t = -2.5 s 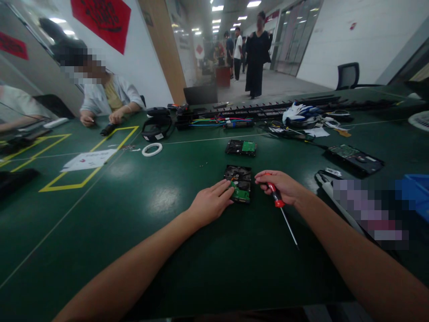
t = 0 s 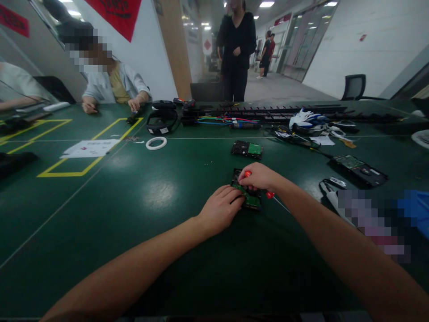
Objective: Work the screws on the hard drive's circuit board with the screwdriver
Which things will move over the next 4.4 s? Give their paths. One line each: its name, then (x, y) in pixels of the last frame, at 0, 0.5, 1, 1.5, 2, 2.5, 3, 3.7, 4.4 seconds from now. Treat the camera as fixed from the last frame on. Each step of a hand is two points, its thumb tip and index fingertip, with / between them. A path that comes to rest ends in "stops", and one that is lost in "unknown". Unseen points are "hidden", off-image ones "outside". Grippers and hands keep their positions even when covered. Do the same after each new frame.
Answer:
red and black screwdriver: (270, 194) (270, 196) (267, 195) (267, 193) (269, 193) (276, 166) (285, 165) (291, 162) (299, 158)
left hand: (241, 205)/(245, 199) (241, 206)/(244, 200) (240, 204)/(244, 198) (240, 206)/(244, 198) (240, 205)/(244, 198) (241, 207)/(246, 197) (268, 215)/(251, 201) (252, 214)/(248, 200) (242, 221)/(244, 197)
right hand: (241, 184)/(239, 183) (241, 184)/(239, 185) (238, 186)/(236, 186) (239, 186)/(237, 185) (243, 180)/(240, 176) (271, 158)/(275, 138) (278, 168)/(302, 135) (285, 165)/(309, 138) (291, 162)/(329, 140)

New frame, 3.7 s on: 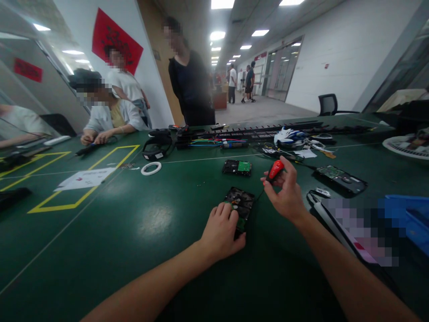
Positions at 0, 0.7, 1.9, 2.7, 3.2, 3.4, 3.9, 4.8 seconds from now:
black hard drive with green circuit board: (239, 207) (239, 210) (242, 215) (244, 218) stops
red and black screwdriver: (269, 179) (276, 175) (260, 182) (257, 186) (257, 184) (252, 185) (248, 183) (254, 187)
left hand: (242, 232)/(237, 218) (232, 240)/(233, 215) (227, 238)/(231, 217) (231, 240)/(233, 218) (232, 240)/(233, 219) (232, 239)/(233, 219) (237, 236)/(235, 221) (238, 237)/(238, 214)
right hand: (265, 182)/(281, 157) (270, 179)/(295, 158) (259, 185)/(283, 161) (255, 193)/(274, 166) (254, 192)/(269, 164) (256, 186)/(263, 161) (248, 183)/(253, 161) (251, 188)/(264, 163)

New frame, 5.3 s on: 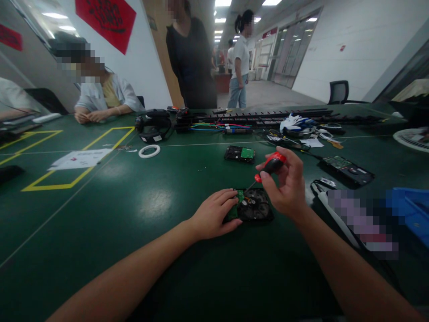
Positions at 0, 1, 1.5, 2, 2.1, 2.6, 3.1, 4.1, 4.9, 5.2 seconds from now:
right hand: (261, 176)/(278, 148) (263, 176)/(282, 147) (264, 175)/(286, 145) (265, 178)/(283, 150) (265, 177)/(285, 149) stops

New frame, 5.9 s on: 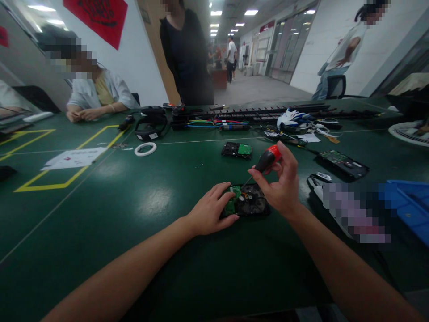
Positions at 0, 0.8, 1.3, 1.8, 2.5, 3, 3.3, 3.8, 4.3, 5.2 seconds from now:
right hand: (252, 174)/(279, 145) (254, 175)/(279, 144) (256, 174)/(281, 143) (256, 173)/(282, 142) (254, 173)/(284, 143) (255, 172)/(283, 142) (258, 173)/(282, 143) (256, 174)/(282, 144) (259, 174)/(280, 145) (264, 172)/(284, 146)

